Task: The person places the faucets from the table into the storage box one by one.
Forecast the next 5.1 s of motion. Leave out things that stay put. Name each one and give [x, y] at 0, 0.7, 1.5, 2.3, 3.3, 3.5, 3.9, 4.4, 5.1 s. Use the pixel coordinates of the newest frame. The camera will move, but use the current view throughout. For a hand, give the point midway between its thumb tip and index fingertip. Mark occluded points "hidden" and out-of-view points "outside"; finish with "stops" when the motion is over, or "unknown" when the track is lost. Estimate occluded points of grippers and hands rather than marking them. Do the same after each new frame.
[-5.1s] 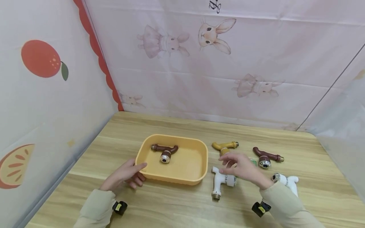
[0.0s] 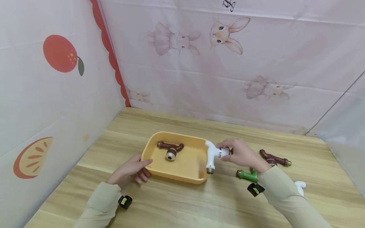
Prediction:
white faucet: [214, 153] [208, 148] [200, 146] [193, 146] [181, 142] [179, 143] [176, 145] [170, 147] [166, 151]
right hand: [216, 153] [210, 149] [202, 146] [195, 146] [184, 140] [182, 141] [179, 143] [173, 145] [168, 149]

